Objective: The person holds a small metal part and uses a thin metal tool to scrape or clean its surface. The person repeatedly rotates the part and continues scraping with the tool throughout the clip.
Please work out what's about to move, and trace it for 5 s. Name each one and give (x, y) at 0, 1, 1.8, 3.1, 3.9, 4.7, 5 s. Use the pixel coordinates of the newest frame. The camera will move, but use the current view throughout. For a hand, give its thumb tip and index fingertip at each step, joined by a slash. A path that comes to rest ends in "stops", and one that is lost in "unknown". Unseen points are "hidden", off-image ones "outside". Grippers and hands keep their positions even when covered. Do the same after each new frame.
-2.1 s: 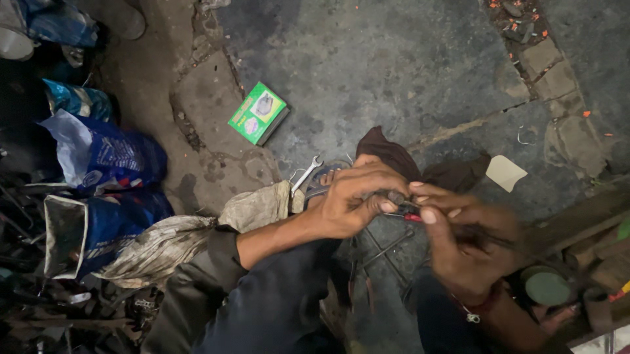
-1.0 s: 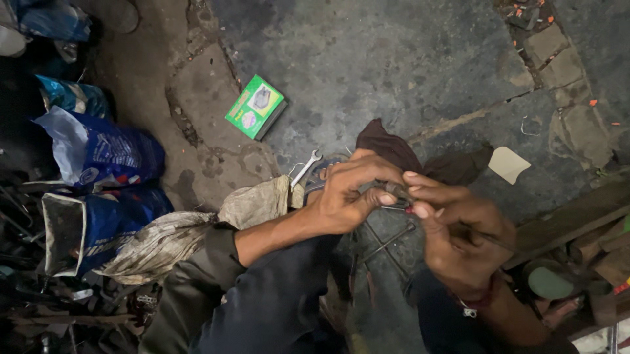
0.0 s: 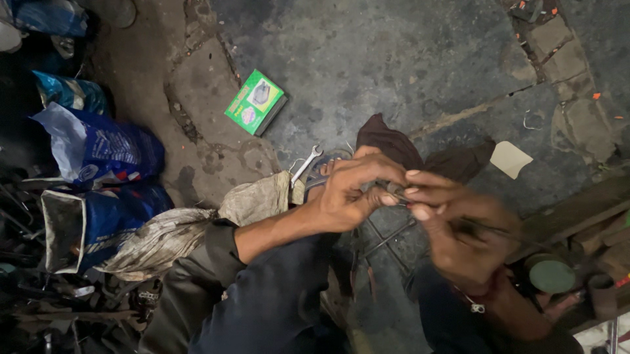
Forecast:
thin metal scraping rod: (477, 225) (481, 224) (488, 219) (484, 215) (485, 212) (480, 217) (481, 222)
right hand: (419, 207)/(435, 207) (426, 205)/(443, 207) (430, 200)/(456, 195) (431, 198)/(456, 200) (423, 196)/(446, 203) (423, 202)/(441, 207) (430, 201)/(450, 204)

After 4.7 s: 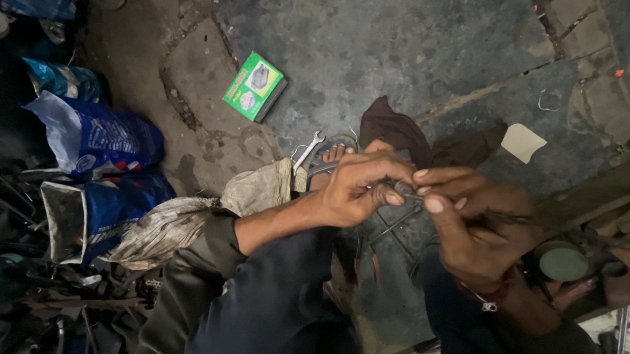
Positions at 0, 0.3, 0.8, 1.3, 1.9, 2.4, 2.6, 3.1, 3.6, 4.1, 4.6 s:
thin metal scraping rod: (494, 214) (495, 220) (492, 220) (493, 221) (482, 228) (485, 223) (491, 224) (489, 221) (491, 212) stops
left hand: (403, 203)/(414, 183) (405, 204)/(415, 186) (403, 202)/(413, 181) (404, 199)/(413, 181) (404, 199)/(411, 181) (405, 199)/(412, 180) (406, 199)/(411, 180) (412, 199)/(408, 178) (412, 194)/(404, 178) (411, 199)/(399, 183) (415, 198)/(401, 185)
right hand: (433, 197)/(452, 203) (441, 196)/(463, 201) (435, 196)/(450, 210) (449, 200)/(467, 203) (428, 194)/(441, 204) (429, 197)/(459, 201) (446, 192)/(477, 196) (437, 186)/(473, 190) (439, 187)/(467, 190) (438, 188)/(463, 192) (439, 190)/(463, 194)

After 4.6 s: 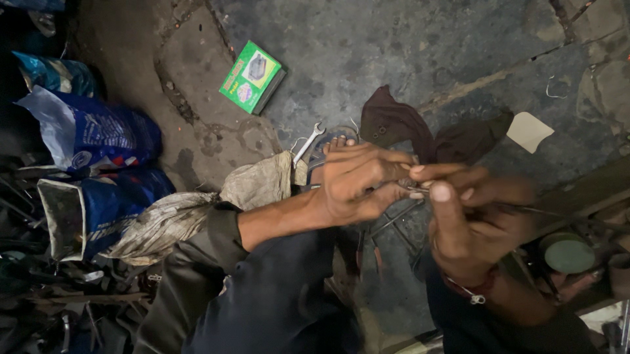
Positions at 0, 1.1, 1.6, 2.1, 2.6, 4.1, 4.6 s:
small cylindrical metal part: (406, 183) (403, 168) (404, 171) (402, 174) (408, 177) (405, 179) (405, 182)
thin metal scraping rod: (495, 205) (497, 201) (489, 210) (487, 217) (494, 207) (493, 210) (489, 206)
left hand: (416, 192)/(402, 178) (414, 181)/(403, 161) (411, 179)/(414, 158) (407, 178)/(415, 159) (405, 181)/(414, 162) (398, 182)/(413, 167) (398, 188)/(411, 168)
right hand: (442, 184)/(467, 187) (452, 176)/(472, 172) (437, 186)/(454, 191) (431, 190)/(447, 195) (442, 186)/(463, 185) (439, 187)/(468, 189) (430, 188)/(452, 196)

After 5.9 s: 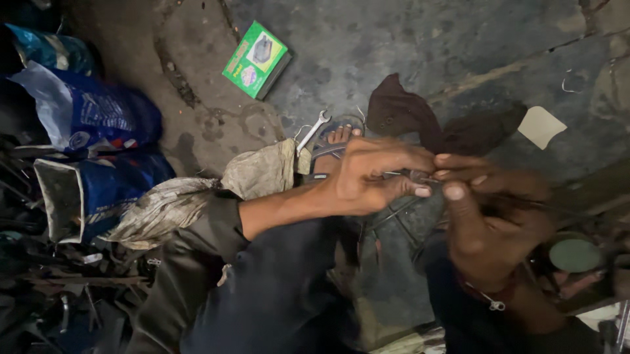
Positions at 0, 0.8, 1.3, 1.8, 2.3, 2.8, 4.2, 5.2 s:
left hand: (419, 188)/(427, 168) (421, 191)/(431, 169) (421, 187)/(432, 166) (423, 190)/(431, 166) (417, 182)/(431, 168) (417, 182)/(426, 164) (411, 180)/(432, 168) (408, 181)/(429, 161)
right hand: (450, 179)/(480, 180) (452, 176)/(473, 181) (445, 182)/(458, 178) (447, 178)/(469, 185) (457, 178)/(490, 182) (439, 181)/(456, 186) (447, 183)/(473, 183) (443, 176)/(452, 193)

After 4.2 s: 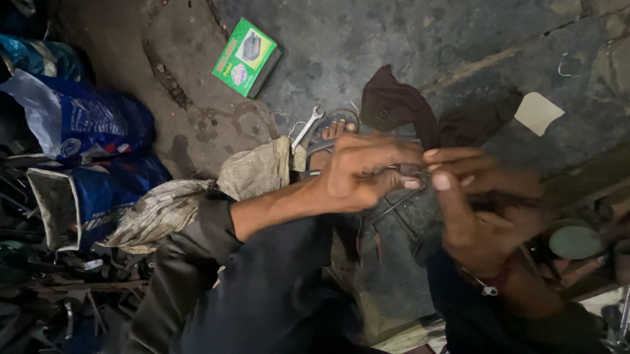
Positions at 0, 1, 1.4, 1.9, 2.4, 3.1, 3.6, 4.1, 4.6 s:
small cylindrical metal part: (409, 170) (411, 170) (407, 172) (411, 169) (393, 150) (405, 165) (402, 150) (401, 158) (411, 165)
thin metal scraping rod: (497, 197) (497, 195) (492, 198) (498, 194) (496, 184) (434, 175) (511, 180) (511, 200) (516, 210)
left hand: (403, 174)/(423, 161) (400, 175)/(419, 155) (400, 176)/(417, 158) (399, 174)/(419, 158) (403, 158)/(403, 136) (421, 187)/(429, 151) (416, 161)/(421, 136) (417, 168)/(419, 143) (409, 172)/(423, 153)
right hand: (437, 176)/(464, 176) (433, 170)/(443, 186) (434, 178)/(449, 185) (438, 168)/(457, 184) (492, 175)/(472, 164) (399, 164)/(405, 145) (496, 164)/(484, 130) (463, 189)/(487, 171) (444, 184)/(470, 166)

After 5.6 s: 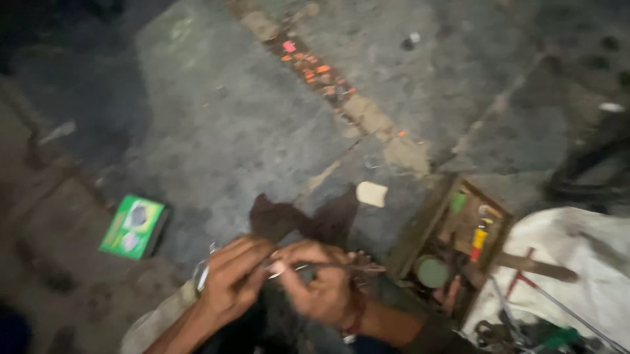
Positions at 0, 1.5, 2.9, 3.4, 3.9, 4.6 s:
small cylindrical metal part: (270, 263) (361, 212) (353, 208) (355, 212) stops
thin metal scraping rod: (330, 265) (419, 219) (424, 232) (424, 240) (419, 257) (422, 250)
left hand: (271, 264)/(272, 247) (363, 211)/(373, 200) (356, 216)/(361, 197) (367, 223)/(368, 204) (363, 223)/(365, 204) (358, 218)/(364, 204)
right hand: (281, 265)/(290, 263) (378, 215)/(388, 212) (382, 219)/(394, 216) (383, 226)/(392, 222) (370, 228)/(381, 224) (379, 227)/(389, 230)

